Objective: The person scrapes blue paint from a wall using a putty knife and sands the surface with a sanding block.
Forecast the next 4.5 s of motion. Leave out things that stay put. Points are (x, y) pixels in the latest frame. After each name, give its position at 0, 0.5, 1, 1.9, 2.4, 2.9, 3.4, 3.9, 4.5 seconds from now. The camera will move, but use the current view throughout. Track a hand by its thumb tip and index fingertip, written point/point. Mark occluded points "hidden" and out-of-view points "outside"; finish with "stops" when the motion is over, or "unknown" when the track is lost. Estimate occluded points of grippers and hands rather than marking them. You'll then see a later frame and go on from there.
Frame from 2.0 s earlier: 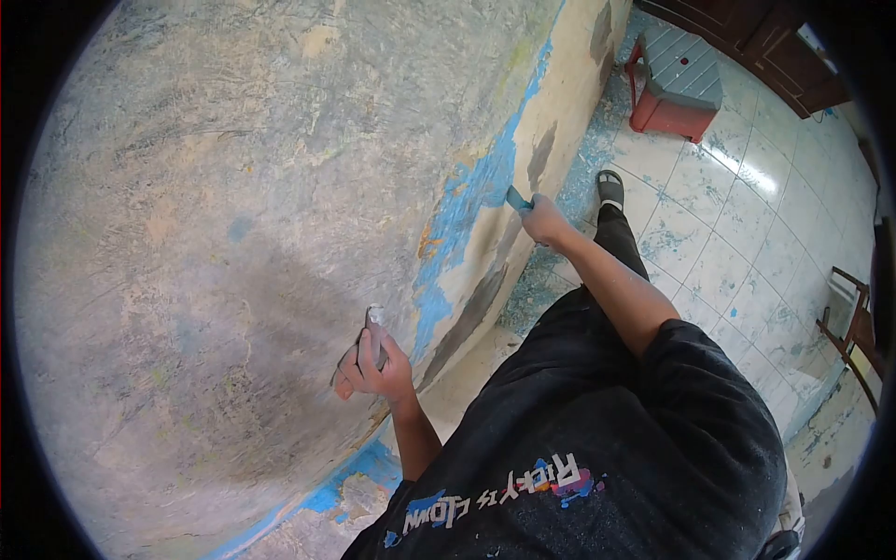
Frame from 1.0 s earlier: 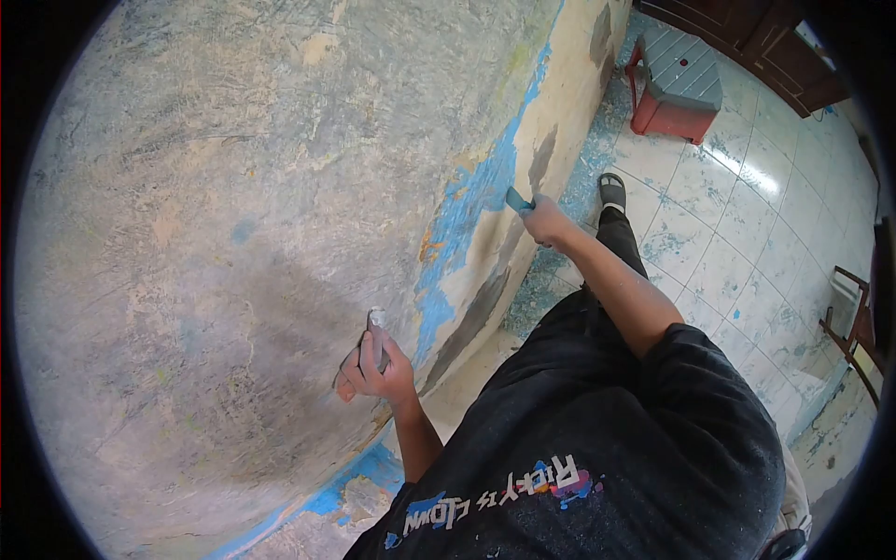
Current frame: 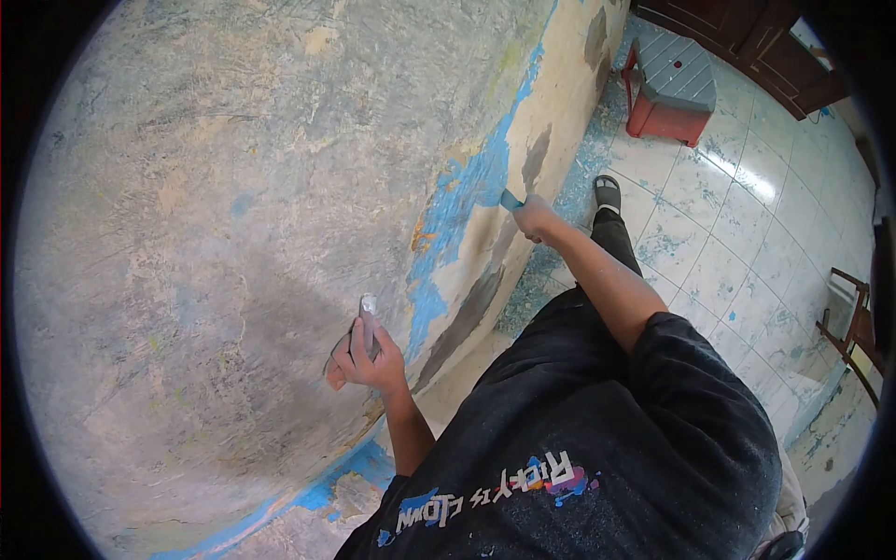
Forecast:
right hand: (520, 216)/(520, 222) (518, 218)/(520, 224) (516, 211)/(519, 213) (518, 212)/(521, 213) (514, 220)/(518, 219) (509, 221)/(515, 221) (512, 220)/(518, 219) (511, 223)/(517, 222) (507, 227)/(514, 225)

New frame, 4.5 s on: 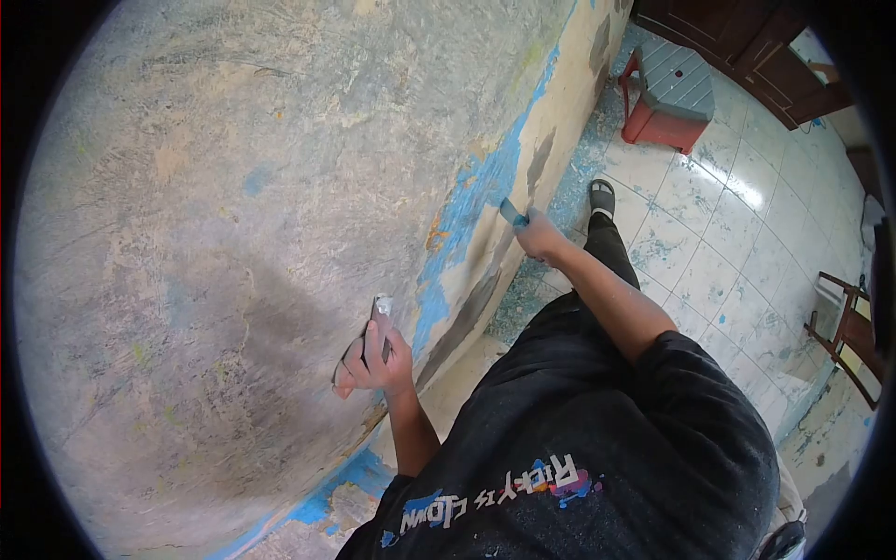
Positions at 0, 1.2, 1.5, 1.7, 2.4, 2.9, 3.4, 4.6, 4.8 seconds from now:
blue putty knife: (514, 216) (511, 220) (504, 220) (503, 219) (494, 223) (494, 226) (501, 218) (497, 219) (505, 219)
plaster-stained metal scraper: (381, 321) (380, 321) (381, 322) (380, 322) (377, 323) (380, 328) (379, 338) (363, 342) (355, 331)
left hand: (376, 323)/(371, 324) (376, 322)/(376, 325) (377, 323)/(373, 324) (377, 324)/(376, 325) (376, 328)/(372, 328) (379, 331)/(372, 333) (381, 340)/(374, 338) (358, 352)/(349, 351) (355, 346)/(343, 344)
right hand: (518, 228)/(523, 227) (516, 232)/(522, 229) (511, 233)/(519, 230) (514, 232)/(520, 232) (498, 233)/(503, 233) (499, 237)/(501, 238) (504, 226)/(504, 228) (502, 219)/(501, 222) (512, 225)/(511, 223)

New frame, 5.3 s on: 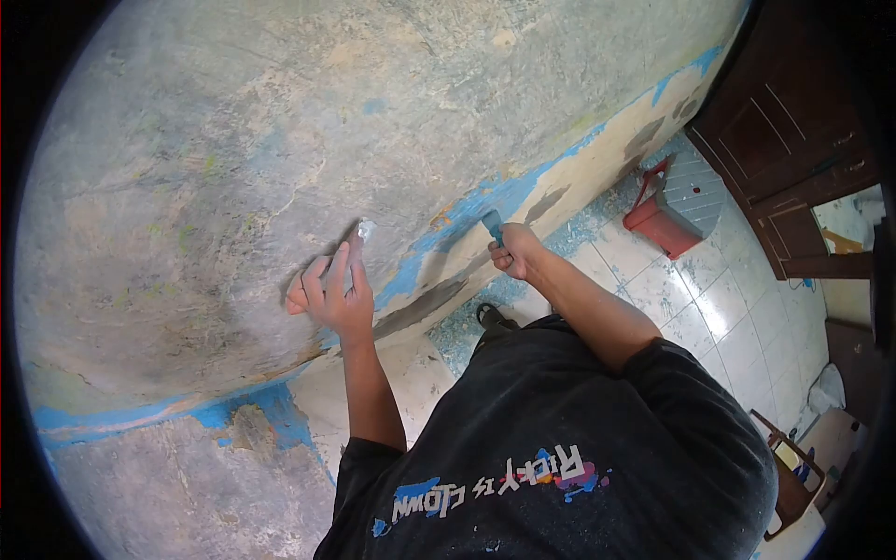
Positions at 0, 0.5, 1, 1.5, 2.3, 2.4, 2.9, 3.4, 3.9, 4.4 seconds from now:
left hand: (348, 258)/(344, 248) (347, 250)/(342, 239) (346, 249)/(344, 240) (350, 255)/(346, 243) (354, 253)/(353, 251) (357, 249)/(356, 251) stops

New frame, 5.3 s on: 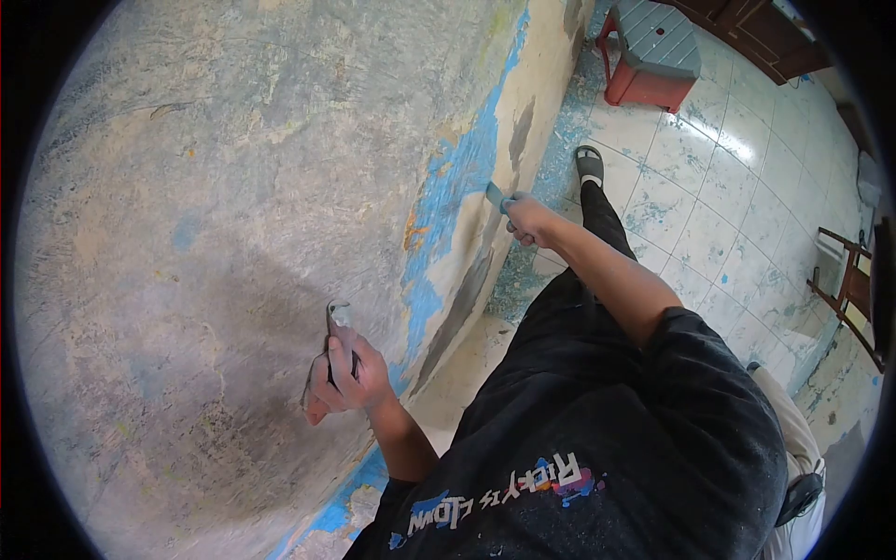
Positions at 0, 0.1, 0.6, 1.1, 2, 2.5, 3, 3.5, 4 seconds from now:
blue putty knife: (498, 199) (498, 198) (499, 199) (498, 197) (492, 204) (488, 214) (480, 213) stops
right hand: (504, 204)/(504, 210) (504, 202)/(504, 208) (506, 205)/(505, 210) (504, 203)/(502, 207) (500, 208)/(501, 216) (499, 220)/(499, 228) (486, 221)/(487, 227) (488, 219)/(489, 226) (488, 229)/(488, 235)

